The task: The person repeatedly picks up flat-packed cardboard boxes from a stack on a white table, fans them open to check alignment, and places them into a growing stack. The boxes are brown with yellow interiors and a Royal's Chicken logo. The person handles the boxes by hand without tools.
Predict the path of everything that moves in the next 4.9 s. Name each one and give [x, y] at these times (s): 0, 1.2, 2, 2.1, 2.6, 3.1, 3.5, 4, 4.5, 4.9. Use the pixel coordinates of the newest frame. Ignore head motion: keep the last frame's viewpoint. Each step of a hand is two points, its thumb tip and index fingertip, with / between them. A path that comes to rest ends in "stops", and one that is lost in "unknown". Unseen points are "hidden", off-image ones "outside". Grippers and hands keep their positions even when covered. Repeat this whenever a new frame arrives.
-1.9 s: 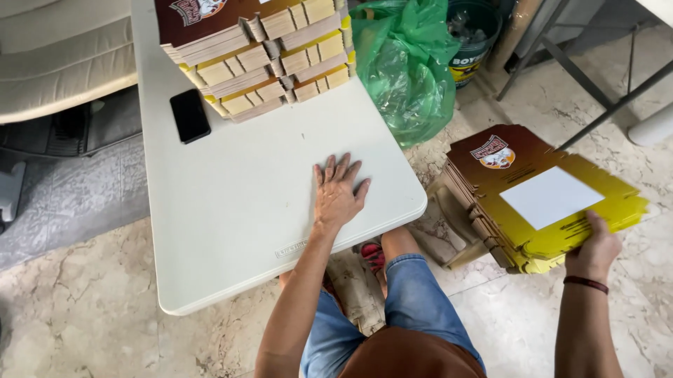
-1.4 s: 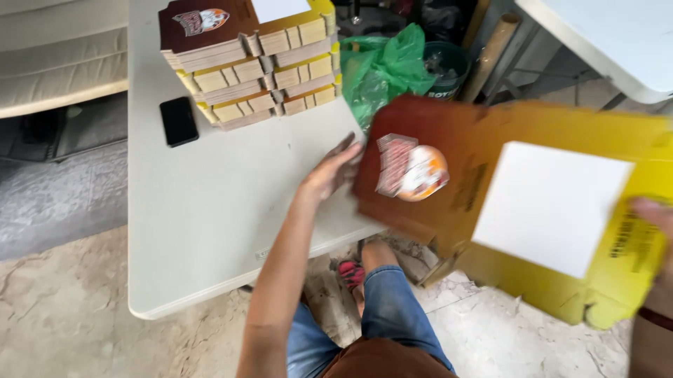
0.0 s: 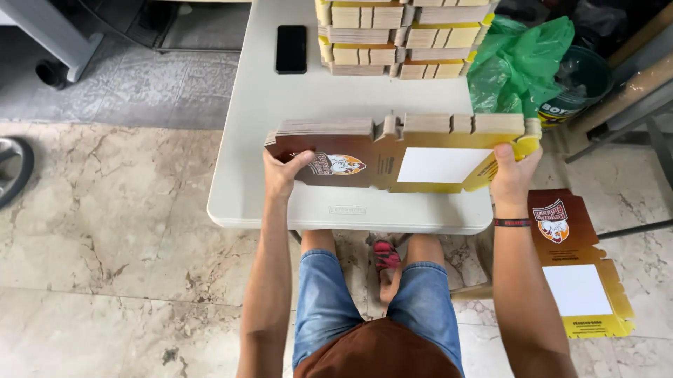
bundle of flat brown and yellow chicken boxes: [397, 158] [385, 158] [345, 314] [344, 310] [335, 318] [334, 330] [330, 333] [331, 338] [345, 344] [344, 342]
left hand: [313, 154]/[291, 127] [300, 177]/[287, 179] [283, 310]/[281, 300] [284, 311]/[283, 300] [273, 316]/[277, 306] [278, 296]/[256, 276] [313, 278]/[312, 297] [295, 278]/[288, 310] [288, 289]/[291, 316] [283, 297]/[290, 321]
right hand: [502, 148]/[507, 123] [464, 142]/[491, 145] [376, 270]/[398, 247] [358, 260]/[367, 246] [343, 265]/[379, 268] [346, 288]/[375, 275] [318, 322]/[351, 294] [312, 312]/[341, 292] [402, 337]/[391, 326] [399, 333]/[388, 325]

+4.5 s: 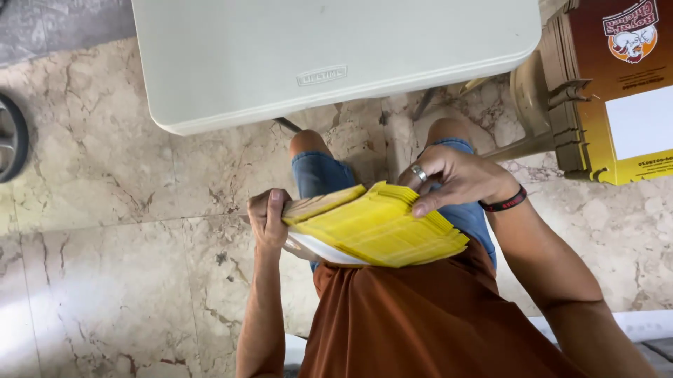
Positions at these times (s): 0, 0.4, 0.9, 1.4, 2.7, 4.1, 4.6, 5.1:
bundle of flat brown and yellow chicken boxes: [347, 231] [347, 229] [347, 221] [348, 221] [342, 224] [340, 221] stops
right hand: [410, 214]/[395, 205] [406, 210]/[393, 203] [410, 201]/[382, 168] [403, 202]/[383, 171] [394, 191]/[373, 182] [381, 219]/[363, 182] [380, 183]/[363, 175] [372, 221]/[358, 183]

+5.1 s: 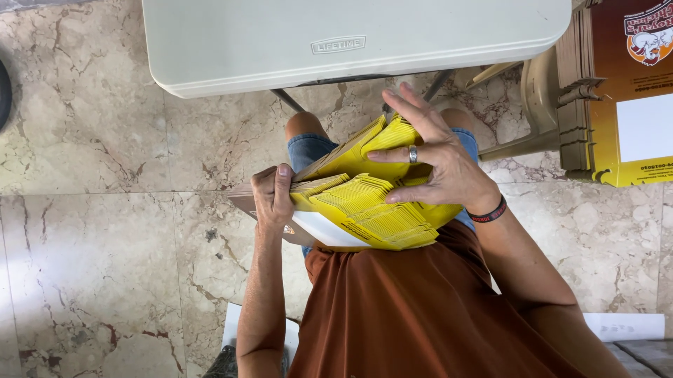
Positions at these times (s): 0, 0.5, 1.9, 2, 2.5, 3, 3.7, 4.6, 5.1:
left hand: [280, 166]/[288, 196] [279, 165]/[288, 198] [288, 164]/[281, 195] [288, 163]/[281, 196] stops
right hand: [381, 200]/[370, 160] [383, 179]/[372, 154] [387, 169]/[358, 164] [391, 176]/[360, 166] [371, 194]/[361, 166] [372, 166]/[352, 166] [367, 196]/[355, 168] [371, 190]/[351, 171] [360, 203]/[351, 172]

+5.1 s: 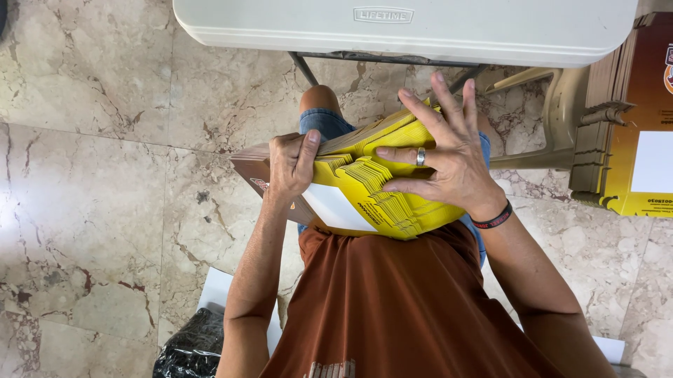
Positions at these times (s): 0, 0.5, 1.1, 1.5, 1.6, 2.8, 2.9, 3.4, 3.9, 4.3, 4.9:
bundle of flat brown and yellow chicken boxes: [353, 181] [355, 181] [353, 181] [354, 182] [354, 182] [353, 184] [353, 184] [350, 182] [350, 182] [348, 177] [381, 180]
left hand: [314, 133]/[300, 163] [314, 133]/[299, 164] [317, 136]/[300, 166] [318, 140]/[300, 167] [318, 141]/[300, 167] [318, 139]/[300, 167] [318, 138]/[300, 166] [318, 139]/[300, 167] [337, 106]/[322, 137] [378, 105]/[360, 100] [300, 151]/[300, 146]
right hand: [378, 184]/[376, 151] [379, 174]/[380, 147] [372, 195]/[366, 163] [376, 188]/[368, 163] [376, 188]/[369, 165] [381, 190]/[362, 167] [373, 200]/[363, 166] [373, 195]/[364, 167] [404, 159]/[415, 112] [443, 137]/[470, 120] [460, 146]/[454, 136]

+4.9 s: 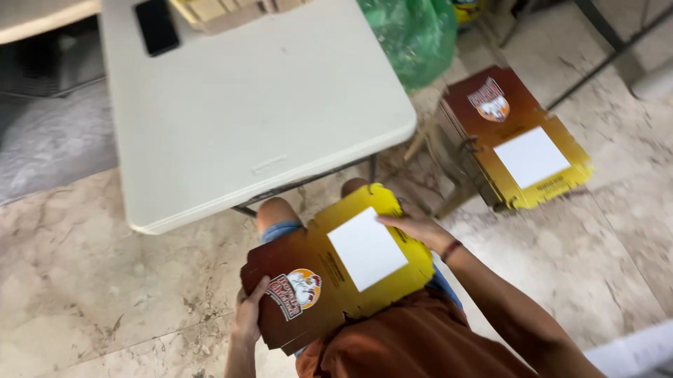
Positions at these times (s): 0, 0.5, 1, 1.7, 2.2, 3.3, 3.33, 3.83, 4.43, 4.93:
bundle of flat brown and yellow chicken boxes: [339, 271] [300, 107] [302, 82] [318, 77] stops
bundle of flat brown and yellow chicken boxes: [515, 136] [515, 136] [515, 136] [515, 136] [515, 136] [524, 148] [524, 148] [526, 147] [527, 145] [529, 119]
left hand: [267, 279]/[268, 275] [197, 155]/[164, 125] [220, 132]/[194, 109] [254, 92]/[233, 98] [204, 115]/[169, 112] [207, 128]/[196, 120] [207, 128]/[196, 120] [210, 126]/[199, 119] [212, 128]/[198, 118] [199, 127]/[190, 115]
right hand: [376, 218]/[374, 213] [400, 66]/[405, 22] [388, 48]/[397, 24] [386, 33]/[397, 49] [490, 52]/[496, 55] [563, 181]/[582, 192] [563, 181]/[582, 193] [564, 182]/[575, 190] [574, 179]/[585, 186] [588, 129]/[591, 125]

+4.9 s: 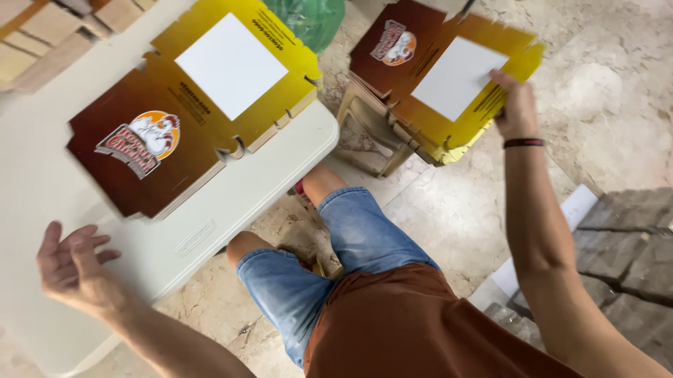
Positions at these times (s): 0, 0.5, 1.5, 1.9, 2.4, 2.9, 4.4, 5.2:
bundle of flat brown and yellow chicken boxes: [436, 71] [429, 78] [156, 154] [166, 148] [311, 243] [332, 254] [334, 263] [318, 257]
left hand: [78, 237]/[57, 224] [216, 189]/[115, 169] [74, 272]/[21, 257] [72, 269]/[62, 275] [248, 333]/[247, 337] [295, 290]/[271, 258] [308, 278]/[294, 273] [307, 273]/[286, 268]
right hand: [492, 75]/[493, 69] [448, 5]/outside [228, 97]/[201, 33] [233, 84]/[250, 92] [360, 205]/[378, 209] [389, 231]/[397, 219] [303, 264]/[305, 265] [386, 202]/[395, 196]

